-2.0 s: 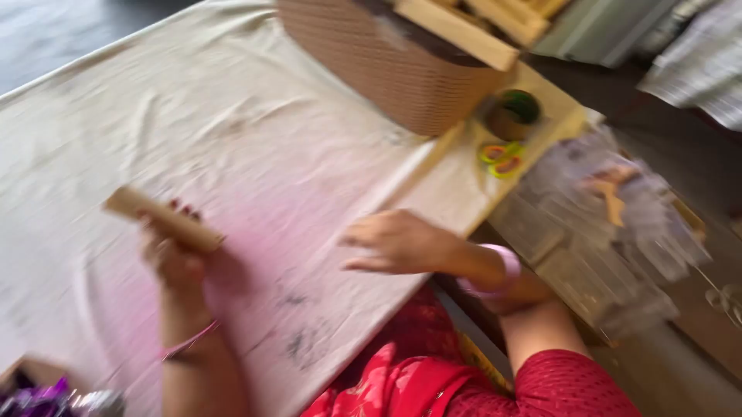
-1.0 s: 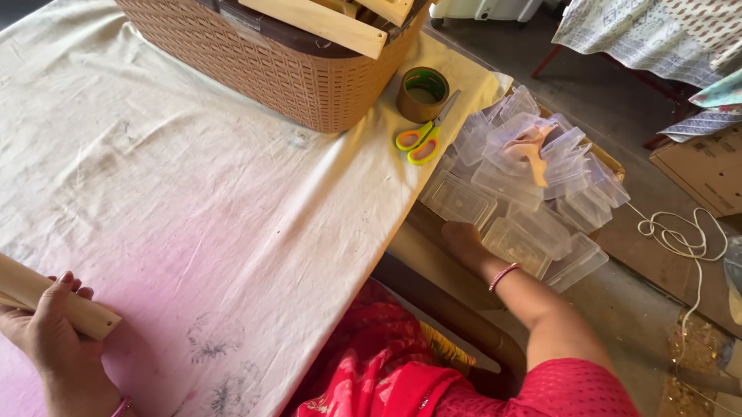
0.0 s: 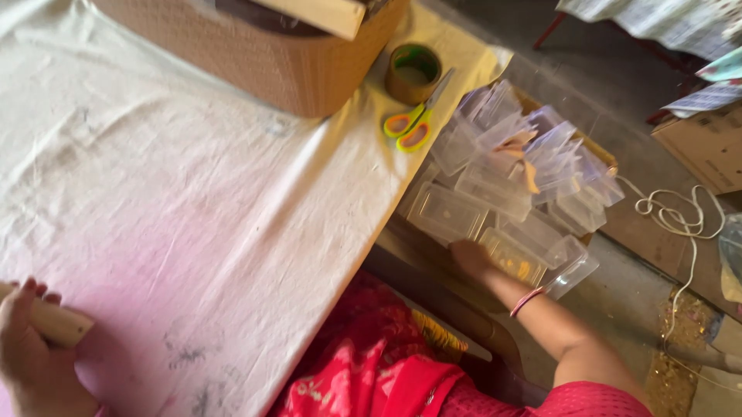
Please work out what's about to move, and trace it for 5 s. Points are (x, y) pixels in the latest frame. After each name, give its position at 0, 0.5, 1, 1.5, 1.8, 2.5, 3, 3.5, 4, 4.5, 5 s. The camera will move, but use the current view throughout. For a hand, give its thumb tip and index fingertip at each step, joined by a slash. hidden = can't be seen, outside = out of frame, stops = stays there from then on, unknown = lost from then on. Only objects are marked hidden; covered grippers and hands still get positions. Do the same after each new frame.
pale pink cloth: (521, 154) (510, 170) (512, 168) (130, 353) outside outside outside outside outside outside outside
slotted wooden block: (41, 315) (31, 304) outside outside (20, 299) outside (46, 317) (3, 347) outside (2, 320) outside
left hand: (29, 293)/(20, 291) (42, 300)/outside (16, 302)/outside outside outside outside outside outside outside outside outside
right hand: (453, 257)/(454, 255) (509, 175)/(522, 179) (500, 170)/(515, 163) (295, 169)/(292, 168) outside (14, 239)/outside outside outside outside outside (10, 397)/outside

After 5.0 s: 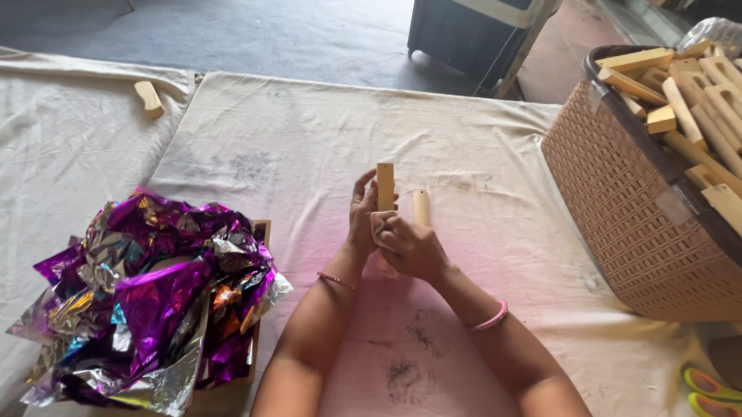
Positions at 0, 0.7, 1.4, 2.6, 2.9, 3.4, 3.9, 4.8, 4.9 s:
pale pink cloth: (381, 225) (412, 189) (397, 187) (389, 191) (407, 179) (407, 180) (404, 187) (420, 176) (430, 174)
slotted wooden block: (386, 208) (403, 217) (404, 207) (385, 202) (400, 212) (395, 213) (404, 212) (407, 224) (411, 224)
left hand: (376, 185)/(380, 171) (401, 197)/(407, 180) (391, 184)/(407, 184) (375, 186)/(388, 176) (394, 190)/(400, 171) (396, 190)/(402, 178) (396, 190)/(411, 185) (408, 196)/(419, 190) (414, 200)/(423, 192)
right hand: (382, 242)/(385, 235) (407, 214)/(410, 206) (403, 212)/(396, 191) (396, 227)/(383, 213) (406, 214)/(399, 194) (403, 212)/(411, 179) (405, 219)/(403, 203) (417, 205)/(416, 192) (425, 202)/(424, 188)

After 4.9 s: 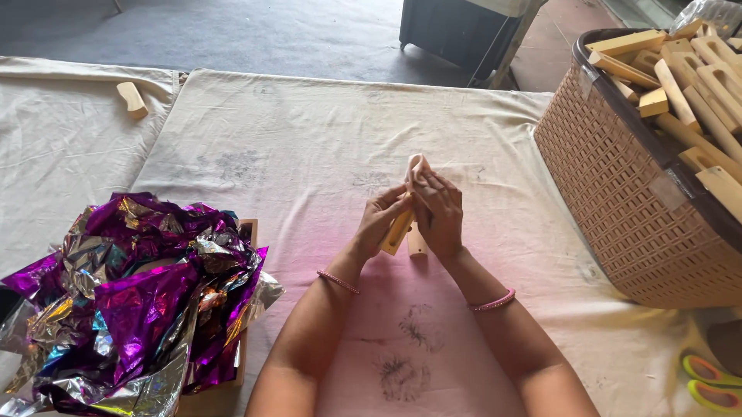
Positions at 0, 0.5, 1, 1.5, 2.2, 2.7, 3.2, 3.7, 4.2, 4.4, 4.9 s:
pale pink cloth: (416, 169) (418, 200) (421, 201) (417, 201) (716, 167) (644, 209) (697, 159) (697, 159) (519, 240) (509, 239) (426, 236)
slotted wooden block: (400, 220) (376, 205) (379, 207) (381, 211) (388, 209) (385, 212) (388, 212) (389, 212) (384, 208) stops
slotted wooden block: (416, 232) (412, 221) (412, 219) (407, 222) (433, 219) (433, 219) (433, 219) (433, 219) (433, 219) (433, 219) (424, 210)
slotted wooden block: (723, 192) (723, 192) (723, 192) (723, 192) outside (625, 186) (534, 205) stops
slotted wooden block: hidden hidden hidden hidden hidden hidden hidden outside (586, 189) (540, 222) (531, 228)
left hand: (402, 196)/(412, 187) (379, 187)/(371, 174) (376, 189)/(375, 179) (377, 190)/(383, 184) (385, 184)/(390, 190) (383, 186)/(391, 192) (387, 187)/(393, 192) (387, 188)/(395, 189) (382, 183)/(389, 187) (380, 182)/(389, 187) (370, 181)/(384, 182)
right hand: (412, 197)/(410, 183) (418, 213)/(419, 204) (416, 213)/(424, 198) (406, 215)/(420, 197) (689, 180)/(712, 172) (625, 218)/(663, 200) (687, 120)/outside (740, 107)/outside (547, 199)/(551, 198) (524, 201)/(529, 200) (420, 205)/(433, 190)

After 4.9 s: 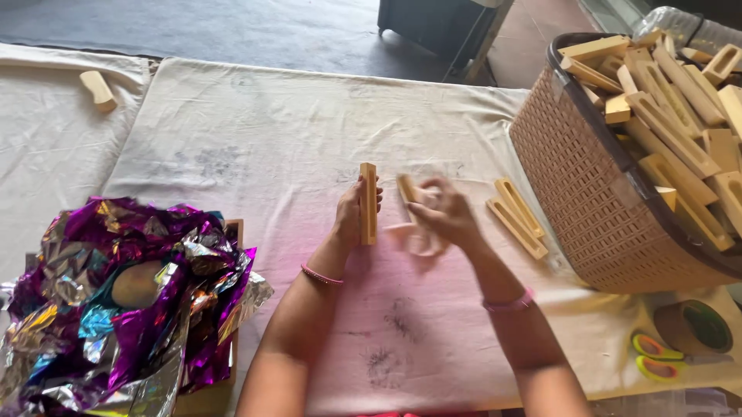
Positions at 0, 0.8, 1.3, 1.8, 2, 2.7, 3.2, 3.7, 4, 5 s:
pale pink cloth: (417, 235) (358, 214) (378, 224) (363, 203) (397, 167) (402, 179) (384, 182) (360, 209) (396, 175) (412, 195)
slotted wooden block: (369, 204) (365, 194) (362, 187) (363, 189) (387, 220) (377, 206) (381, 204) (363, 194) (376, 209) (386, 211)
slotted wooden block: (363, 206) (361, 182) (359, 165) (354, 162) (379, 199) (397, 193) (402, 188) (407, 183) stops
slotted wooden block: (414, 208) (480, 195) stops
left hand: (360, 179)/(374, 180) (355, 181)/(377, 172) (338, 171)/(356, 165) (343, 175)/(369, 178) (365, 176)/(397, 176) (385, 187)/(399, 185) (363, 179)/(390, 179) (349, 176)/(370, 183) (373, 183)/(386, 170) (387, 190)/(398, 179)
right hand: (411, 204)/(423, 188) (357, 218)/(357, 178) (381, 211)/(382, 204) (375, 210)/(369, 207) (381, 204)/(387, 171) (389, 202)/(393, 189) (374, 220)/(366, 200) (362, 242)/(351, 229) (386, 205)/(382, 188) (393, 209)/(411, 192)

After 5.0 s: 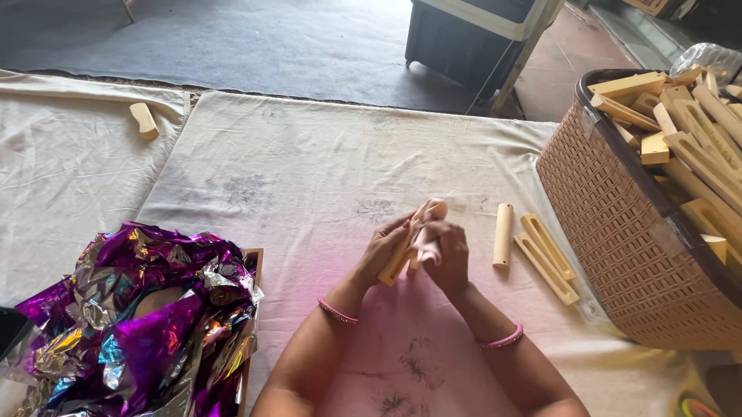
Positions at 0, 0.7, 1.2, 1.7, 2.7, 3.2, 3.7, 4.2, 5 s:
pale pink cloth: (430, 232) (389, 250) (390, 238) (404, 221) (429, 219) (408, 220) (394, 252) (374, 257) (410, 228)
slotted wooden block: (403, 246) (394, 227) (388, 236) (395, 255) (403, 256) (393, 259) (391, 233) (381, 226) (390, 260)
left hand: (405, 224)/(417, 213) (387, 216)/(400, 204) (389, 219)/(398, 208) (398, 222)/(416, 221) (407, 228)/(421, 231) (404, 233)/(417, 219) (380, 218)/(394, 207) (367, 213)/(387, 204) (402, 230)/(416, 224)
right hand: (410, 246)/(429, 229) (383, 276)/(383, 251) (392, 260)/(385, 241) (397, 254)/(400, 225) (419, 237)/(430, 207) (392, 258)/(394, 234) (386, 272)/(372, 261) (374, 293)/(367, 267) (393, 263)/(388, 244)

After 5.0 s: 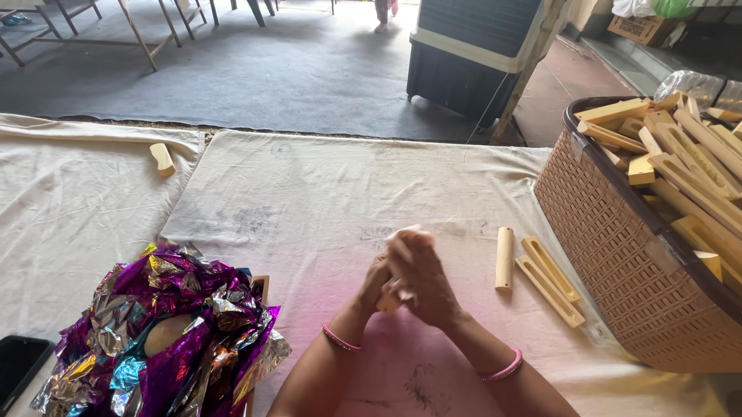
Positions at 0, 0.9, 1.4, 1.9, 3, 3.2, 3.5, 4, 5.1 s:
pale pink cloth: (408, 249) (438, 244) (439, 251) (415, 240) (414, 232) (432, 229) (383, 269) (386, 248) (379, 278)
slotted wooden block: (392, 281) (403, 271) (422, 251) (403, 253) (400, 274) (414, 278) (398, 249) stops
left hand: (402, 252)/(416, 246) (407, 253)/(414, 246) (407, 249)/(399, 229) (389, 243)/(400, 235) (405, 253)/(419, 246) (415, 259)/(428, 255) (392, 251)/(399, 228) (401, 251)/(412, 243) (388, 242)/(400, 238)
right hand: (392, 284)/(387, 265) (444, 241)/(437, 228) (422, 259)/(431, 230) (404, 266)/(398, 243) (390, 282)/(393, 244) (439, 252)/(436, 231) (381, 304)/(373, 277) (376, 309)/(377, 256) (375, 302)/(370, 281)

